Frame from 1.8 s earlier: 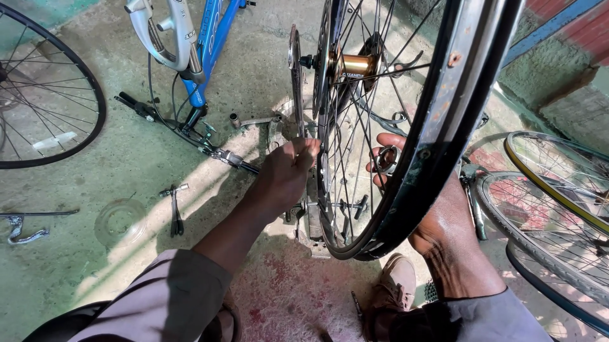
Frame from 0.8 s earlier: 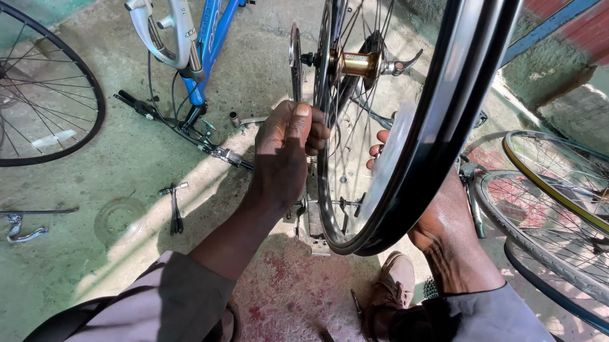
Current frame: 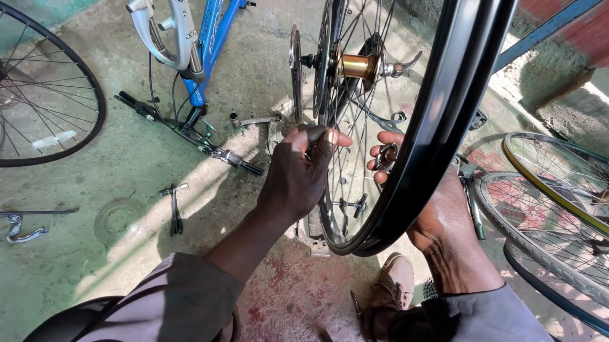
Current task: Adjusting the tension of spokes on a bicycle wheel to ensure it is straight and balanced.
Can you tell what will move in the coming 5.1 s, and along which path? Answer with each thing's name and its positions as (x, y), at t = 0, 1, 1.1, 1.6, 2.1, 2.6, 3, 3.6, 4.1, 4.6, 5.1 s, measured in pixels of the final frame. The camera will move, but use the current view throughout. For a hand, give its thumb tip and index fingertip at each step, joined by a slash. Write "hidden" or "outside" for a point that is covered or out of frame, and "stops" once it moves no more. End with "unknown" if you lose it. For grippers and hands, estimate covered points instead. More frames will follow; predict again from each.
round metal spoke wrench: (386, 157) (385, 156) (384, 156) (384, 156) (383, 157) (383, 157) (383, 157) (384, 157) (375, 156) (378, 157) (363, 174)
left hand: (332, 138)/(346, 145) (322, 142)/(324, 171) (323, 141)/(324, 172) (325, 148)/(330, 163) (315, 178)/(328, 160) (316, 159)/(329, 156) (313, 127)/(326, 158) (337, 156)/(327, 154) (333, 130)/(334, 155) (341, 139)/(340, 157) (325, 154)/(330, 171)
right hand: (397, 151)/(385, 134) (398, 150)/(383, 135) (397, 152)/(384, 135) (400, 148)/(384, 134) (401, 142)/(383, 134) (401, 147)/(381, 135) (395, 152)/(380, 136) (405, 145)/(383, 134) (399, 143)/(399, 120) (402, 145)/(390, 125) (372, 180)/(361, 155)

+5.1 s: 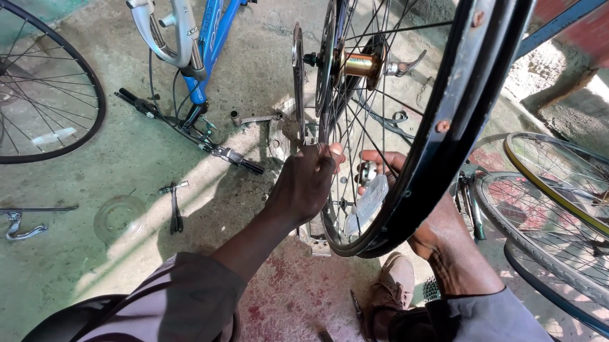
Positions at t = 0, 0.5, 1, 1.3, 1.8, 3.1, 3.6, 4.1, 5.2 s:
round metal spoke wrench: (366, 173) (339, 205) (347, 219) (348, 220) (346, 221) (346, 222) (349, 221) (362, 174) (342, 200)
left hand: (329, 153)/(333, 170) (347, 163)/(338, 181) (345, 173)/(333, 193) (349, 173)/(334, 192) (350, 171)/(334, 189) (350, 188)/(324, 179) (345, 171)/(331, 198) (315, 153)/(324, 151) (338, 184)/(328, 173)
right hand: (376, 180)/(365, 154) (347, 204)/(344, 195) (354, 209)/(347, 196) (352, 211)/(351, 196) (345, 205)/(347, 194) (347, 211)/(354, 205) (361, 194)/(351, 204) (377, 181)/(374, 163) (370, 172)/(366, 165)

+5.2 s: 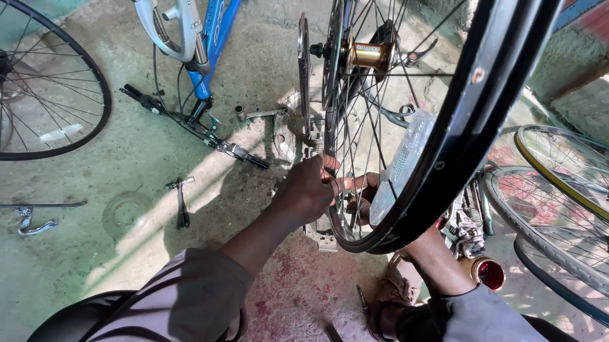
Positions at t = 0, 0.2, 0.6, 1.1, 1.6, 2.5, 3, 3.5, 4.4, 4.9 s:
black bicycle wheel with gold hub: (399, 91) (401, 93) (402, 93) (401, 93) (401, 93) (389, 98) (389, 93) (396, 93) stops
round metal spoke wrench: (348, 197) (345, 199) (348, 203) (343, 204) (347, 205) (353, 188) (358, 179) (357, 185) (359, 187) (363, 181)
left hand: (345, 180)/(334, 169) (343, 186)/(333, 171) (338, 187)/(335, 174) (338, 186)/(333, 177) (340, 180)/(329, 178) (324, 177)/(330, 184) (327, 162)/(331, 171) (320, 168)/(331, 173) (335, 168)/(331, 173) (331, 165)/(337, 167)
right hand: (377, 168)/(373, 161) (373, 166)/(371, 162) (363, 180)/(362, 177) (349, 187)/(351, 186) (344, 194)/(347, 195) (351, 190)/(350, 185) (385, 188)/(374, 183) (374, 180)/(369, 162) (357, 185)/(352, 176) (370, 181)/(369, 169)

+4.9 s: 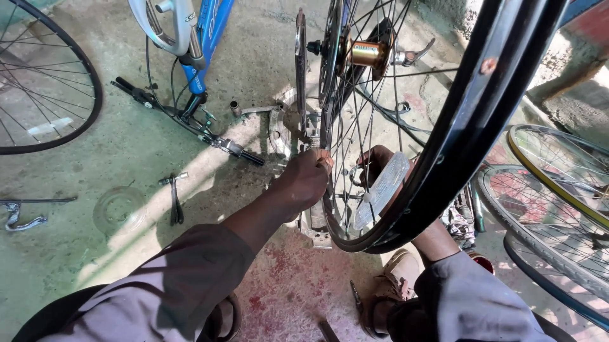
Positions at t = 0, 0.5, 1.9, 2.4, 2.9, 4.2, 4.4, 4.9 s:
round metal spoke wrench: (359, 176) (363, 164) (365, 169) stops
left hand: (326, 159)/(332, 161) (301, 125)/(319, 146) (327, 139)/(330, 159) (322, 101)/(349, 131) (313, 162)/(318, 170) (318, 126)/(326, 151) (323, 133)/(328, 161) (323, 121)/(327, 140)
right hand: (365, 175)/(365, 164) (376, 168)/(369, 154) (376, 173)/(369, 158) stops

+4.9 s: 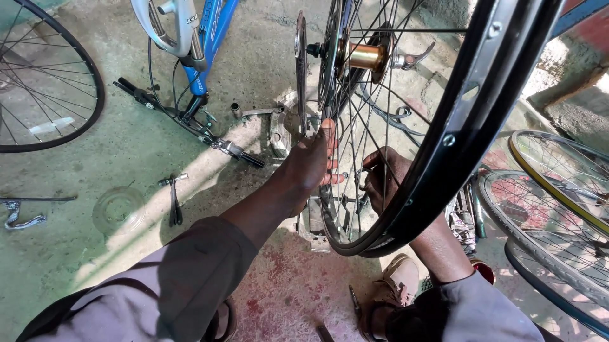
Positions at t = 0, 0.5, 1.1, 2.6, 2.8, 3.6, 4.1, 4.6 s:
round metal spoke wrench: (364, 179) (363, 178) (364, 181) (350, 194) (354, 197) (382, 204) (376, 179) hidden
left hand: (324, 127)/(328, 145) (323, 140)/(315, 147) (323, 133)/(348, 161) (342, 164)/(328, 165) (347, 163)/(333, 166) (336, 207)/(341, 163) (359, 242)/(348, 100) (354, 239)/(370, 98)
right hand: (372, 182)/(364, 168) (375, 189)/(370, 164) (373, 186)/(367, 170) (358, 197)/(355, 192) (357, 188)/(349, 192) (355, 229)/(362, 201) (365, 220)/(374, 141) (359, 222)/(372, 137)

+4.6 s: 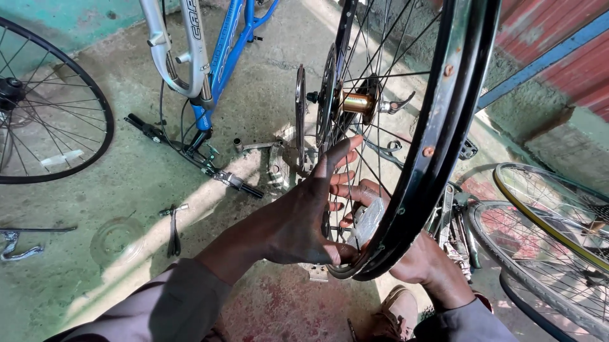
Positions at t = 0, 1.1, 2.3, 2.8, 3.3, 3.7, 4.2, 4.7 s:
left hand: (343, 263)/(355, 137) (357, 261)/(355, 138) (356, 252)/(358, 153) (330, 207)/(362, 146) (327, 209)/(337, 198) (356, 217)/(364, 189) (330, 220)/(353, 143) (331, 196)/(346, 150)
right hand: (348, 247)/(359, 169) (357, 245)/(364, 233) (346, 245)/(354, 246) (347, 228)/(388, 147) (335, 205)/(336, 161) (334, 180)/(343, 184) (341, 232)/(363, 152) (363, 201)/(361, 185)

